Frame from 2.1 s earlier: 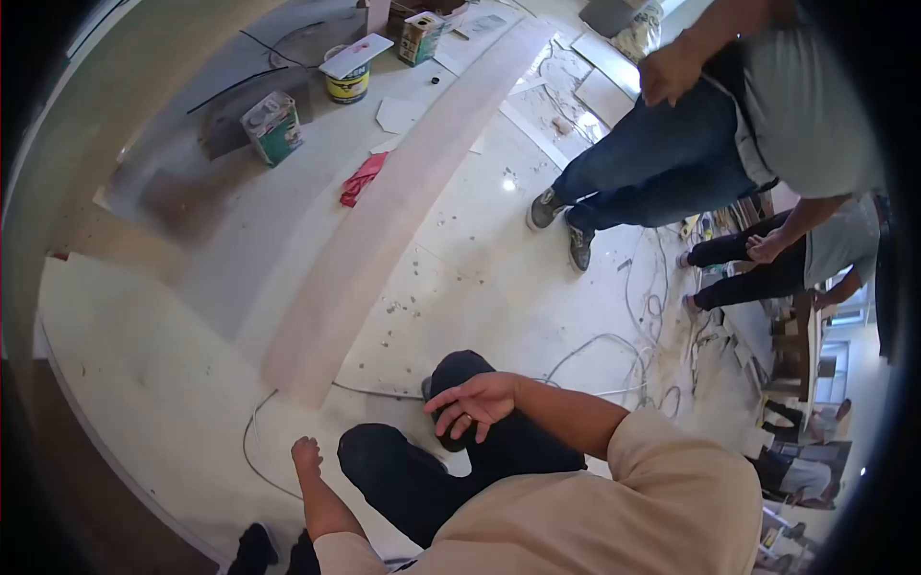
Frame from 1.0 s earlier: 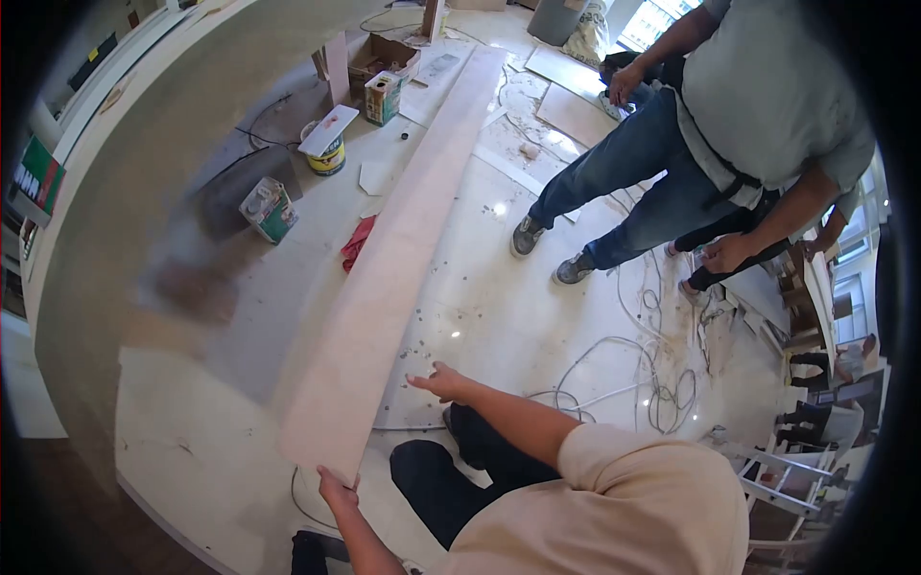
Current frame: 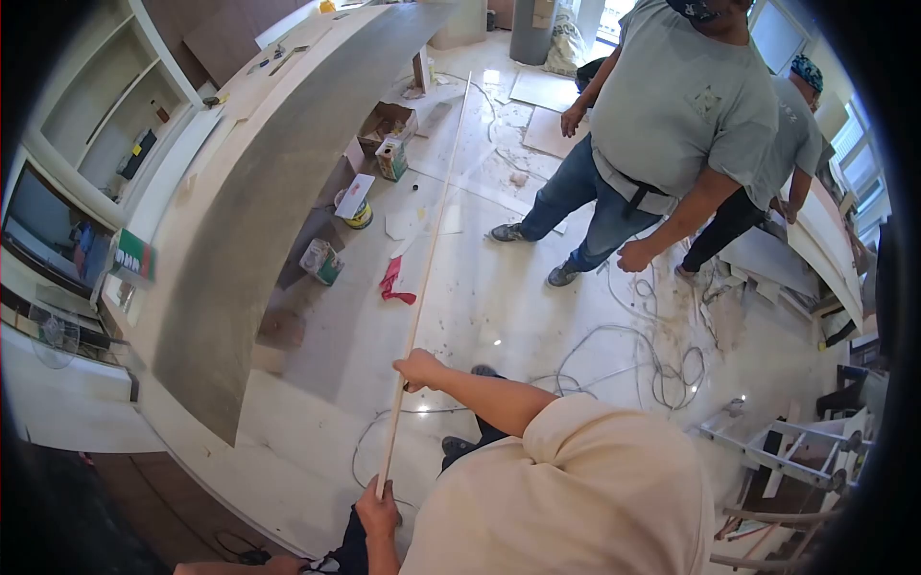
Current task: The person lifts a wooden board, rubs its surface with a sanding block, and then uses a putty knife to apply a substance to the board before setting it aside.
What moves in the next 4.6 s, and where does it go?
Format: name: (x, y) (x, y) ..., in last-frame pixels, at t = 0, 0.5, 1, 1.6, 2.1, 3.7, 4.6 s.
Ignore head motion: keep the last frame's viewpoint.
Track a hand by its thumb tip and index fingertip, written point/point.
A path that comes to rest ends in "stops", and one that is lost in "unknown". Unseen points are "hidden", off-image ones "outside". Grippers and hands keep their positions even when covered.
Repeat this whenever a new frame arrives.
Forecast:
long pale plywood board: (426, 280) (426, 239) (426, 199) (440, 194) (438, 183) (371, 297) (328, 316)

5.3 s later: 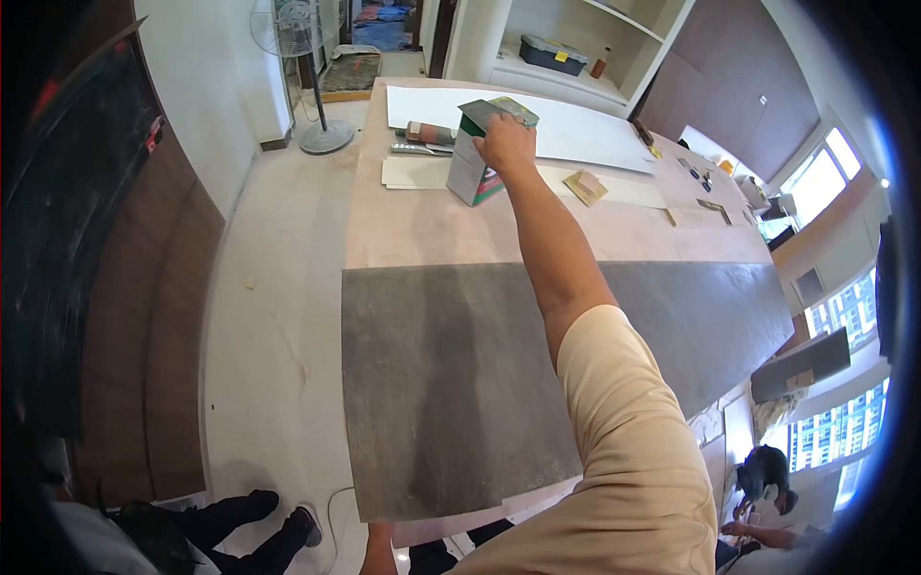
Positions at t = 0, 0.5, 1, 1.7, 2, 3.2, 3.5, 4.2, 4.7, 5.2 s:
long pale plywood board: (518, 507) (457, 522) (569, 488) (614, 477) (607, 468) (586, 495) (600, 497) (604, 506) (592, 537) (587, 538)
flat gray square scraper: (482, 112) (524, 115) (481, 509) (577, 440) (685, 390) (644, 448) (574, 533) (552, 547) (550, 544) (487, 536)
left hand: (384, 488)/(382, 479) (384, 485)/(383, 476) (392, 498)/(389, 485) (402, 516)/(402, 497) (412, 520)/(415, 505) (412, 530)/(408, 520) (413, 527)/(412, 521) (425, 548)/(420, 539) (417, 556)/(425, 550) (404, 557)/(427, 550)
right hand: (478, 140)/(495, 127) (549, 127)/(538, 134) (510, 525)/(499, 520) (592, 468)/(587, 459) (692, 411)/(682, 414) (655, 470)/(653, 470) (587, 550)/(592, 529) (549, 566)/(565, 543) (557, 561)/(555, 549) (492, 556)/(494, 536)

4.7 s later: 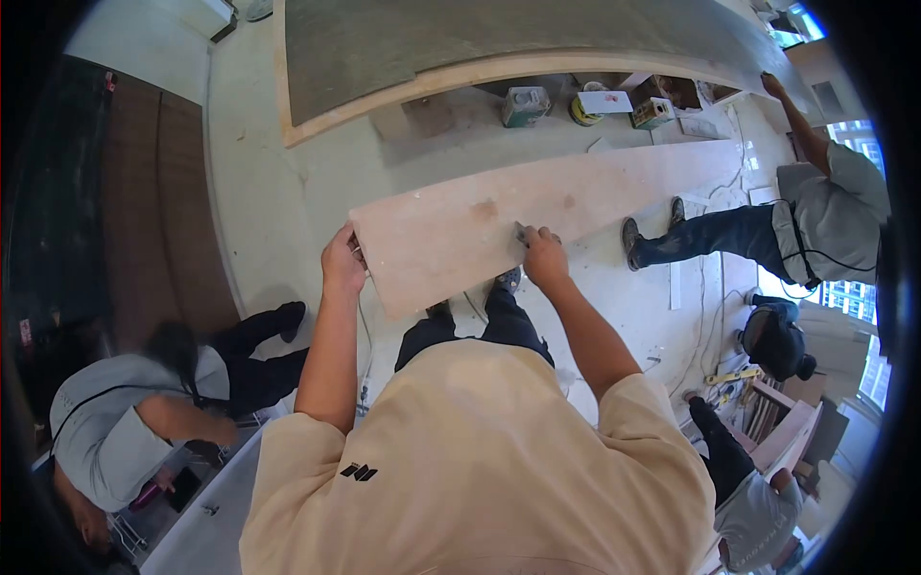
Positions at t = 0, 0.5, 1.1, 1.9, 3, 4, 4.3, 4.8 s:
long pale plywood board: (554, 201) (545, 199) (518, 213) (544, 199) (595, 191) (606, 187) (593, 192) (625, 182)
flat gray square scraper: (521, 233) (431, 207) (420, 235) (457, 235) (539, 182) (659, 166) (667, 168) (644, 166)
left hand: (348, 224)/(361, 223) (334, 226)/(366, 227) (321, 223)/(366, 231) (353, 213)/(366, 216) (361, 220)/(366, 224) (411, 172)/(394, 213) (384, 193)/(365, 233) (411, 174)/(388, 208)
right hand: (531, 252)/(526, 236) (436, 225)/(434, 201) (414, 242)/(422, 241) (455, 254)/(457, 234) (553, 185)/(556, 173) (659, 169)/(658, 171) (665, 174)/(664, 176) (655, 174)/(654, 172)

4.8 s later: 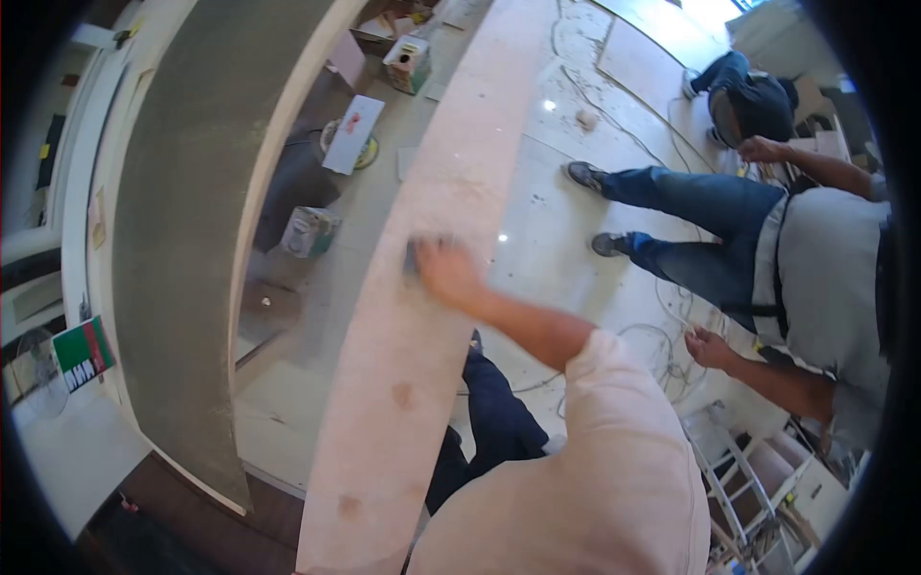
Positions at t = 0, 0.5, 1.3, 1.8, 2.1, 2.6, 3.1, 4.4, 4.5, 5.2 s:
long pale plywood board: (439, 230) (439, 221) (400, 442) (394, 483) (392, 449) (405, 405) (412, 398) (263, 458) (263, 504) (333, 539)
flat gray square scraper: (413, 259) (435, 279) (448, 455) (554, 445) (577, 403) (530, 317) (496, 343) (504, 507) (477, 508) (366, 525)
left hand: (296, 574)/(310, 572) (296, 566)/(302, 563) (319, 573)/(311, 562) outside/(299, 569) (301, 574)/(303, 563) outside/(313, 571) outside/(319, 567) outside outside outside
right hand: (434, 248)/(434, 238) (462, 262)/(461, 251) (454, 459)/(457, 446) (549, 456)/(557, 441) (585, 419)/(587, 401) (557, 336)/(551, 320) (522, 359)/(518, 344) (534, 517)/(503, 492) (499, 517)/(473, 493) (380, 532)/(354, 519)

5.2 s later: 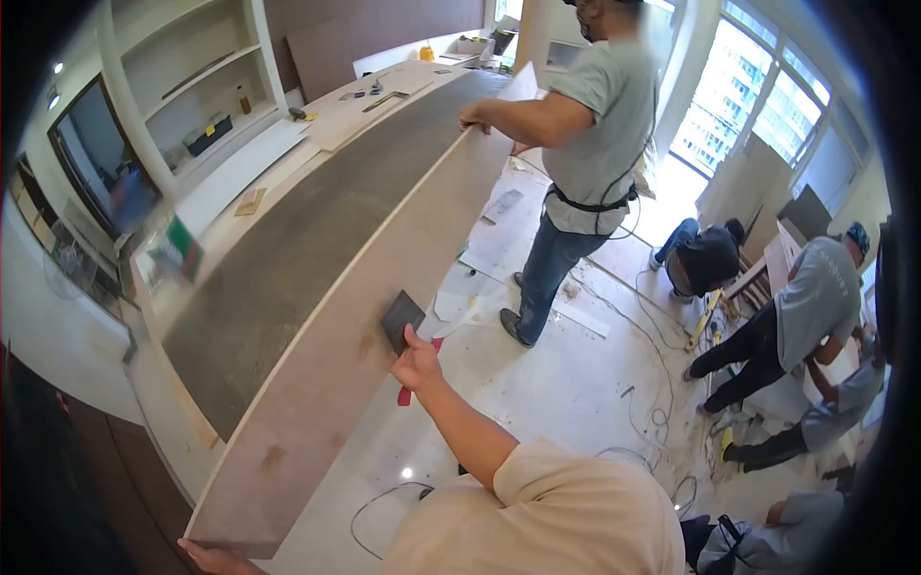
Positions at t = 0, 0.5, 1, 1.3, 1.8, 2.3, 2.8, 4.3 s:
long pale plywood board: (396, 287) (396, 305) (367, 329) (365, 348) (420, 313) (440, 307) (418, 352) (419, 313)
flat gray square scraper: (401, 321) (405, 344) (374, 382) (365, 405) (413, 362) (420, 380) (413, 410) (419, 360)
left hand: (179, 540)/(185, 530) (199, 550)/(209, 538) (171, 562)/(181, 551) (154, 568)/(164, 560) (188, 529)/(205, 535) (211, 524)/(227, 529) (233, 552)/(242, 567) (350, 421)/(348, 415)
right hand: (409, 324)/(394, 319) (412, 347)/(397, 343) (381, 385)/(365, 380) (373, 408)/(358, 404) (424, 366)/(413, 365) (441, 383)/(433, 381) (420, 409)/(416, 411) (432, 349)/(430, 358)

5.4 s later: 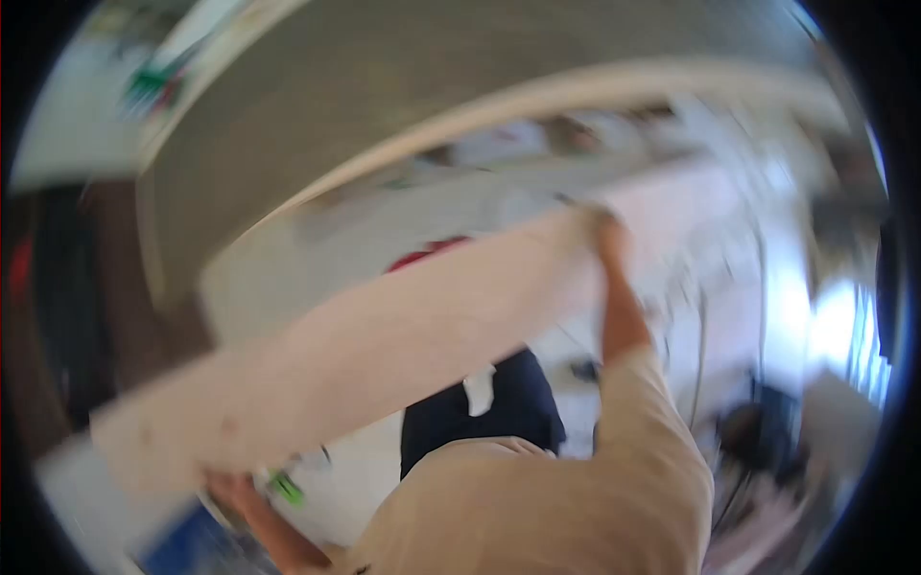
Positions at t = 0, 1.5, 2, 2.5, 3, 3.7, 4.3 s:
long pale plywood board: (417, 328) (405, 444) (527, 369) (544, 335) (561, 298) (568, 295) (594, 279)
flat gray square scraper: (584, 216) (607, 327) (596, 332) (592, 352) (604, 271) (643, 221) (678, 245)
left hand: (234, 460)/(209, 454) (303, 528)/(302, 516) (338, 522)/(337, 499) (482, 417)/(475, 400) (518, 372)/(513, 361) (536, 364)/(528, 354) (549, 363)/(549, 352)
right hand: (594, 220)/(591, 224) (608, 334)/(594, 329) (600, 338)/(598, 331) (598, 362)/(601, 353) (615, 286)/(612, 270) (634, 234)/(635, 230) (679, 259)/(678, 251)

